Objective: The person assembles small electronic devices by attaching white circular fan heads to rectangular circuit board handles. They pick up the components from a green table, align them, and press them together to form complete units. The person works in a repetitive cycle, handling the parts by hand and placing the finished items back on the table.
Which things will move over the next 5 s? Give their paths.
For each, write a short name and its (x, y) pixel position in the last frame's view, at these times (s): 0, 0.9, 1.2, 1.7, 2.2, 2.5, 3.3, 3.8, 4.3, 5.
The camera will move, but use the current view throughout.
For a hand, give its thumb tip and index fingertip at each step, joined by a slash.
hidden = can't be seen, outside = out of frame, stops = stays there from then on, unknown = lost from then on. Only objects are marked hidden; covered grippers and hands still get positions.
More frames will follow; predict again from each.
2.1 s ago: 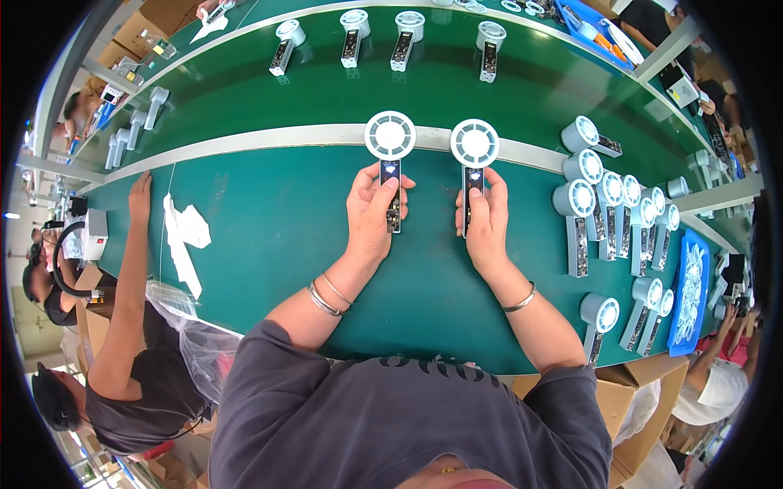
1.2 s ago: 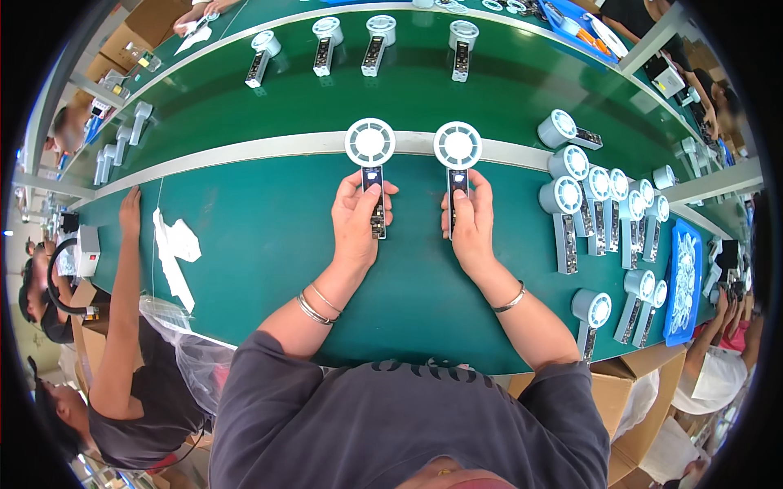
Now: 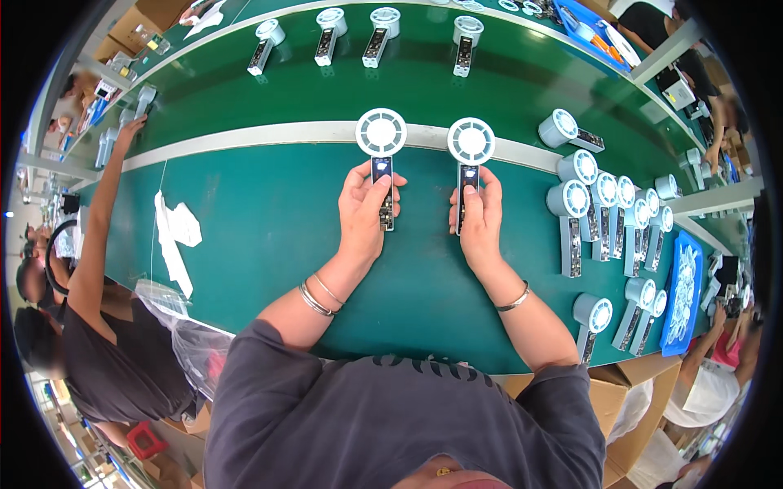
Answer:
light blue handheld fan: (382, 164) (249, 166) (249, 172) stops
light blue handheld fan: (470, 171) (329, 141) stops
light blue handheld fan: (568, 131) (568, 131) (568, 131) (550, 138) (516, 64) (538, 197) (443, 160) (431, 161) (428, 163) (422, 161)
light blue handheld fan: (569, 221) (569, 221) (569, 221) (569, 221) (569, 221) (569, 221) (496, 169) (504, 174) (495, 166) (493, 165)
left hand: (386, 178)/(384, 167) (258, 175)/(254, 173) (239, 182)/(227, 174) (417, 185)/(425, 159) (496, 119)/(491, 98) (487, 195)/(492, 183) (422, 168)/(439, 168) (418, 174)/(430, 170) (409, 165)/(420, 158) (404, 164)/(414, 156)
right hand: (468, 187)/(471, 170) (332, 160)/(346, 155) (501, 102)/(501, 96) (553, 154)/(554, 141) (480, 81)/(490, 66) (524, 204)/(554, 193) (494, 181)/(493, 176) (500, 191)/(502, 177) (486, 182)/(496, 168) (484, 185)/(494, 167)

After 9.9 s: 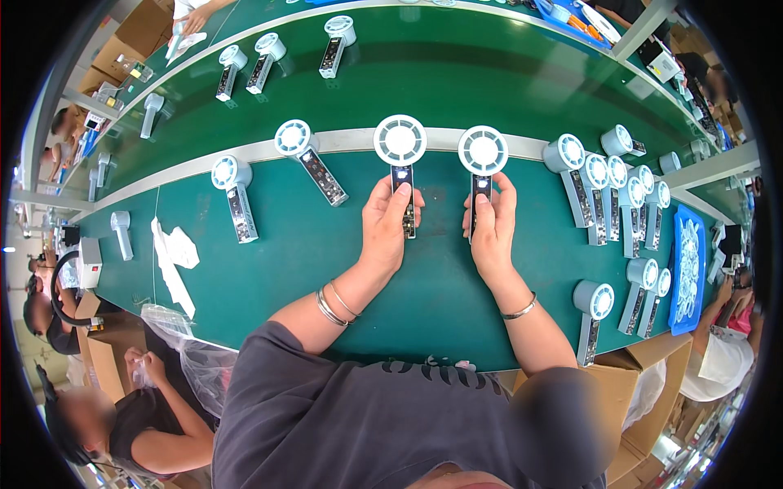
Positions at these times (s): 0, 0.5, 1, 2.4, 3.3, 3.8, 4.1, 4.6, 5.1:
light blue handheld fan: (402, 171) (403, 171) (402, 172) (182, 215) (202, 223) stops
light blue handheld fan: (481, 179) (481, 179) (482, 179) (354, 135) (362, 145) stops
light blue handheld fan: (591, 317) (591, 317) (591, 317) (591, 317) (548, 281) (441, 177) (447, 181) (431, 183) (432, 187)
light blue handheld fan: (620, 142) (620, 142) (620, 142) (620, 142) (620, 142) (587, 131) (574, 92) (470, 180) (472, 182)

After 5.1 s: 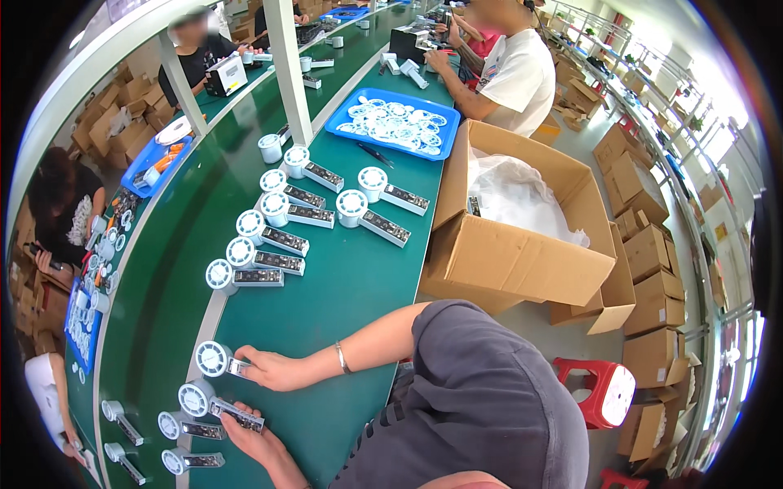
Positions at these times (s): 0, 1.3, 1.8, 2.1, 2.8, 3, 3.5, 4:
light blue handheld fan: (217, 406) (230, 396) (231, 395) (229, 398) (227, 398) stops
left hand: (222, 415)/(228, 403) (235, 405)/(233, 393) stops
right hand: (243, 369)/(238, 359) (257, 361)/(246, 345) stops

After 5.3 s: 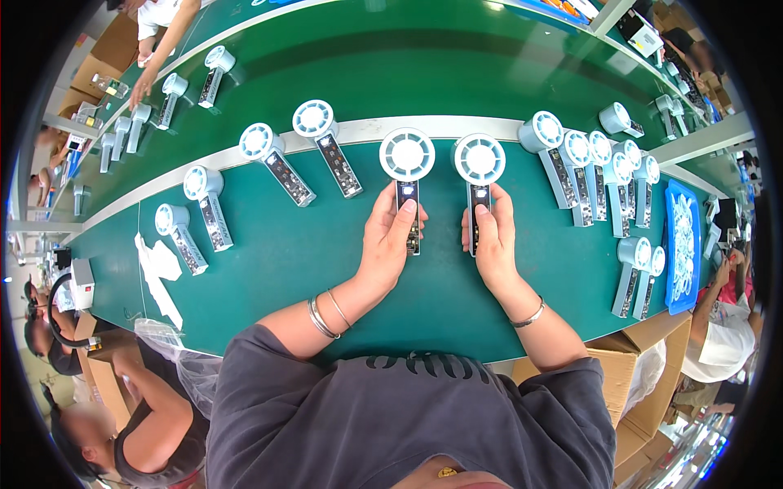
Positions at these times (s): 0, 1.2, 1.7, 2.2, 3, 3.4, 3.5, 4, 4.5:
light blue handheld fan: (407, 186) (244, 201) (246, 209) stops
light blue handheld fan: (549, 154) (549, 154) (535, 142) (496, 164) (469, 149) (473, 153) (469, 153) (462, 153) (466, 163)
light blue handheld fan: (579, 171) (579, 171) (579, 171) (576, 166) (549, 153) (558, 161) (553, 166) (526, 160) (527, 166)
left hand: (411, 202)/(415, 188) (253, 210)/(256, 218) (413, 203)/(418, 186) (498, 171)/(503, 176) (469, 150)/(478, 152) (468, 159)/(476, 158) (466, 162)/(475, 157) (465, 161)/(469, 158) (470, 176)/(474, 179)

